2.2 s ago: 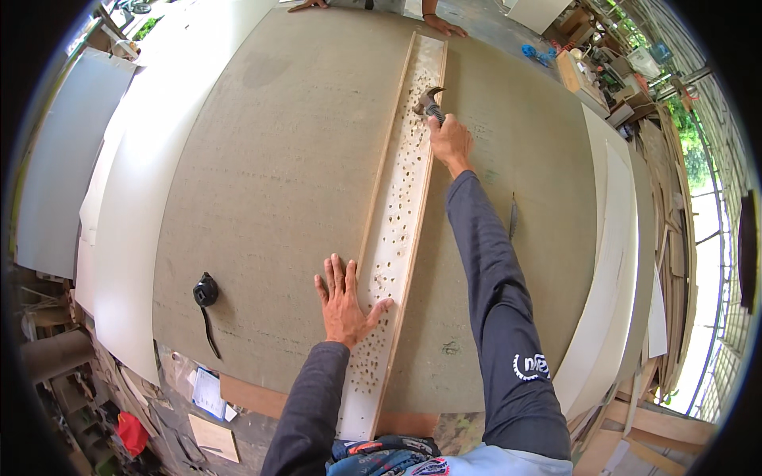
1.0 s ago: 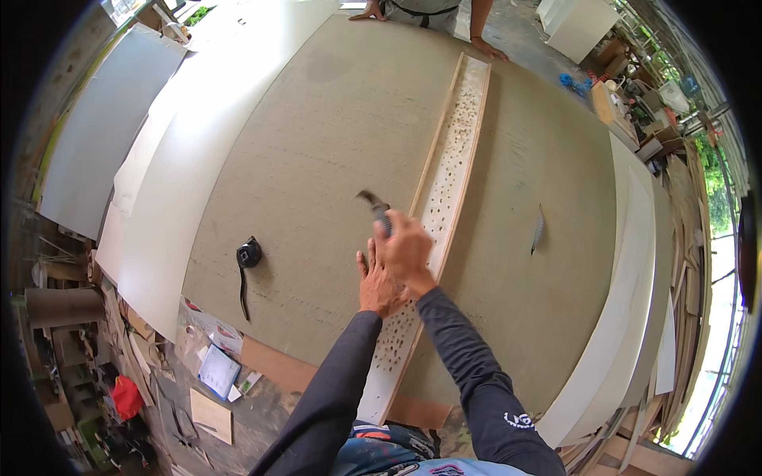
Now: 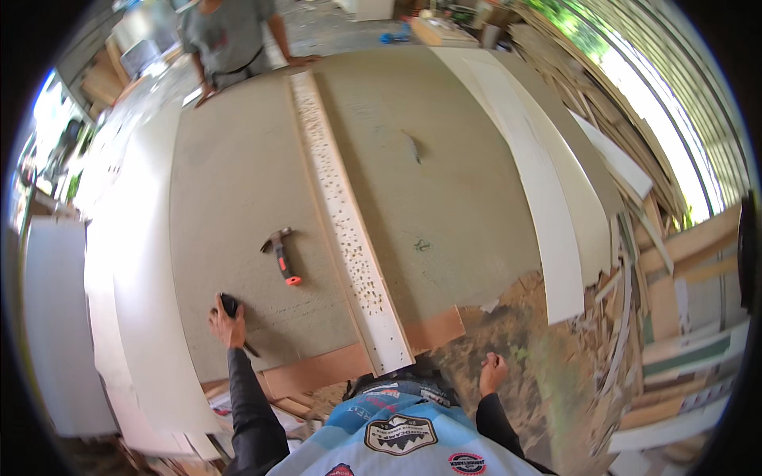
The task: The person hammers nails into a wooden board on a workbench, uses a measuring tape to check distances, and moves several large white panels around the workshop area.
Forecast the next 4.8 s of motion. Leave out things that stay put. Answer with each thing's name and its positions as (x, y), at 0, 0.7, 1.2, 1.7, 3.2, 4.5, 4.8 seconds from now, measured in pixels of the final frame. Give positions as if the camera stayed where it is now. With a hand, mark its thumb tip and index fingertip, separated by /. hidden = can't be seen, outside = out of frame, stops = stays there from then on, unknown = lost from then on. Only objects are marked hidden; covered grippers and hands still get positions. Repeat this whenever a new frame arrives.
black tape measure: (227, 306) (222, 318) (237, 325) stops
narrow white panel with dark scratches: (533, 178) (533, 178) (535, 189) (498, 189) (420, 222) (559, 199) (559, 199)
long cream laminate sheet: (569, 173) (569, 173) (569, 173) (569, 173) (569, 173) (587, 175) (563, 175)
left hand: (237, 312)/(215, 297) (228, 319)/(206, 316) (287, 359)/(265, 367) (340, 401)/(320, 408) (351, 396)/(344, 396) (539, 272)/(535, 263) (526, 279)/(523, 277)
right hand: (491, 353)/(487, 356) (551, 329)/(558, 329) (563, 272)/(570, 272) (524, 277)/(530, 284) (432, 297)/(447, 288) (602, 246)/(599, 248) (593, 221)/(586, 223)

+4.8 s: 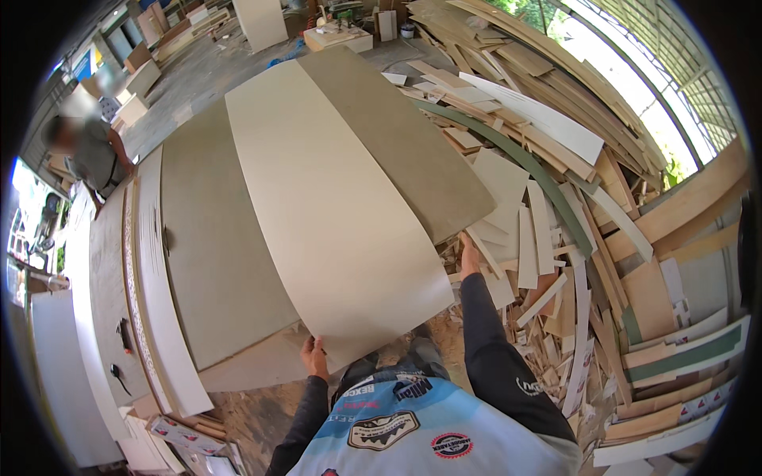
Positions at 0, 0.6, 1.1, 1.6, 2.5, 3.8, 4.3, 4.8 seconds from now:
long cream laminate sheet: (327, 202) (342, 211) (353, 261) (399, 427) (280, 464) outside outside outside
left hand: (319, 338)/(320, 335) (373, 356)/(377, 351) (378, 386)/(372, 381) outside outside outside outside outside
right hand: (463, 235)/(461, 236) (431, 235)/(425, 242) (400, 332)/(397, 332) (404, 307)/(393, 313) outside outside (229, 438)/(208, 440) (309, 286)/(307, 291)

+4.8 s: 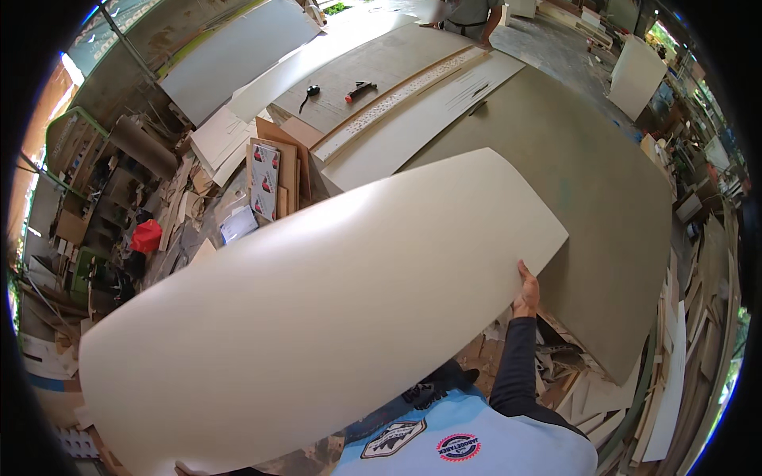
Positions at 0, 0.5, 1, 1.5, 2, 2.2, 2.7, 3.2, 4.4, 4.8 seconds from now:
long cream laminate sheet: (327, 303) (343, 221) (374, 238) (386, 238) (400, 207) (396, 194) (406, 190) (413, 182) (425, 173) (434, 168)
left hand: (191, 474)/(184, 464) (224, 432)/(230, 427) (280, 395)/(284, 401) (304, 390)/(310, 395) (313, 219)/(314, 209) (372, 168)/(374, 153) (398, 161)/(400, 145) (403, 155)/(405, 140) (413, 147)/(419, 134) (427, 131)/(434, 122)
right hand: (523, 260)/(512, 259) (475, 204)/(471, 201) (462, 211)/(468, 219) (439, 249)/(462, 243) (436, 245)/(460, 240) (423, 245)/(446, 240) (416, 255)/(437, 248) (427, 245)/(442, 242) (449, 222)/(459, 221) (467, 201)/(476, 201)

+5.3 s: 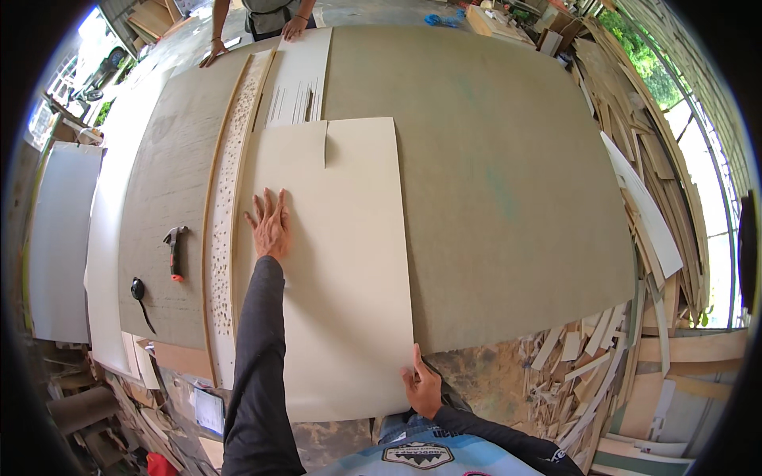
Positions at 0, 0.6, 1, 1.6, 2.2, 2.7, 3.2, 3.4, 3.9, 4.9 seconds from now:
long cream laminate sheet: (331, 262) (332, 249) (327, 250) (326, 248) (327, 252) (325, 255) (327, 248) (326, 239) (327, 231) (326, 215)
right hand: (403, 366)/(416, 342) (393, 312)/(406, 292) (392, 280)/(403, 262) (393, 286)/(407, 266) (397, 296)/(413, 275) (395, 320)/(413, 296) (396, 314)/(412, 291) (396, 304)/(412, 283) (401, 363)/(419, 339) (389, 247)/(401, 227)

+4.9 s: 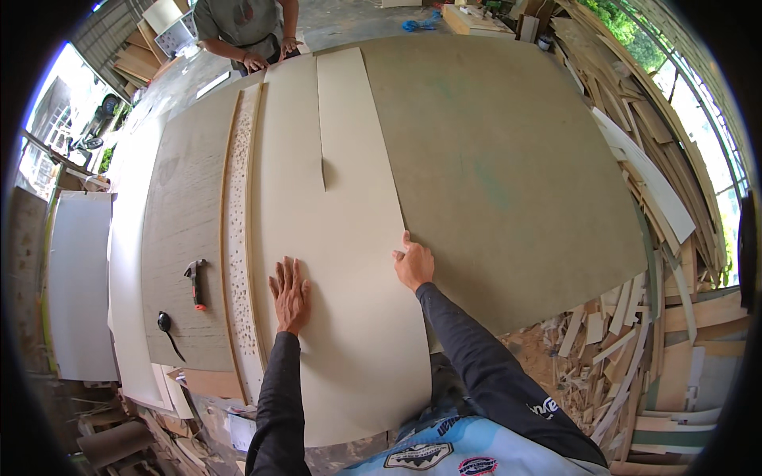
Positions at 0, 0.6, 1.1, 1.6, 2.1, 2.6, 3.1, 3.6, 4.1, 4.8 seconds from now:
long cream laminate sheet: (333, 232) (335, 227) (332, 212) (329, 201) (326, 200) (320, 179) (318, 162) (312, 142) (290, 130) (289, 113)
narrow cream laminate strip: hidden hidden hidden hidden hidden hidden hidden hidden (350, 119) (392, 122)
left hand: (305, 281)/(295, 260) (291, 250)/(285, 231) (298, 263)/(289, 243) (298, 294)/(289, 275) (297, 281)/(288, 262) (298, 267)/(294, 244) (301, 267)/(299, 241) (297, 240)/(294, 215) (295, 217)/(291, 194) (295, 168)/(286, 147)
right hand: (397, 254)/(407, 234) (422, 352)/(428, 330) (405, 285)/(411, 272) (405, 281)/(411, 260) (414, 321)/(420, 303) (403, 261)/(410, 245) (395, 222)/(403, 209) (388, 195)/(394, 190) (384, 172)/(391, 164) (463, 207)/(467, 198)

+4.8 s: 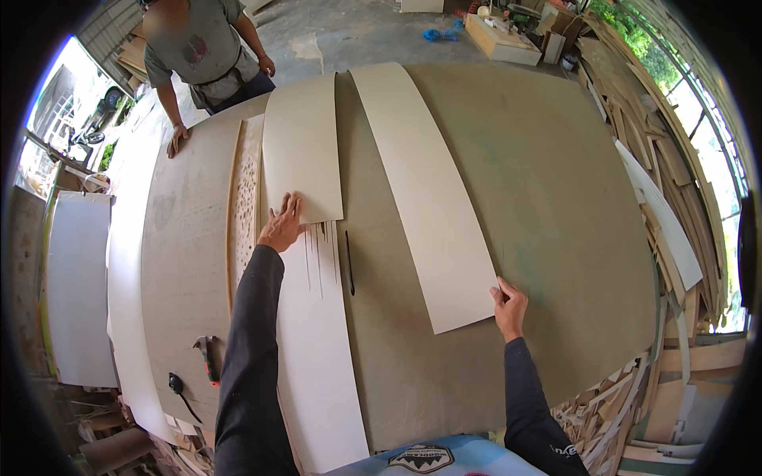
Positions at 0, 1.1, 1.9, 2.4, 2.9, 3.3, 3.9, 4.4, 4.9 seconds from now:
long cream laminate sheet: (302, 149) (213, 140) (170, 298) (179, 336) (203, 374) (211, 370) stops
narrow cream laminate strip: (429, 190) (457, 201) (523, 253) (553, 282) (504, 352) stops
wide off-white laminate sheet: (129, 297) (129, 297) (129, 297) (129, 297) (129, 297) (129, 297) (147, 337) (165, 353) (164, 365)
left hand: (311, 227)/(299, 199) (154, 220)/(157, 195) (185, 452)/(171, 436) outside/(204, 468) (251, 459)/(237, 448) (235, 468)/(226, 460) (183, 423)/(184, 421) (210, 444)/(212, 442) (204, 456)/(206, 452)
right hand: (494, 289)/(499, 280) (518, 310)/(523, 303) (569, 398)/(569, 397) (567, 431)/(572, 433) (395, 449)/(395, 443) (274, 458)/(266, 453) (211, 432)/(210, 426) (209, 420)/(211, 407) (215, 432)/(218, 426)

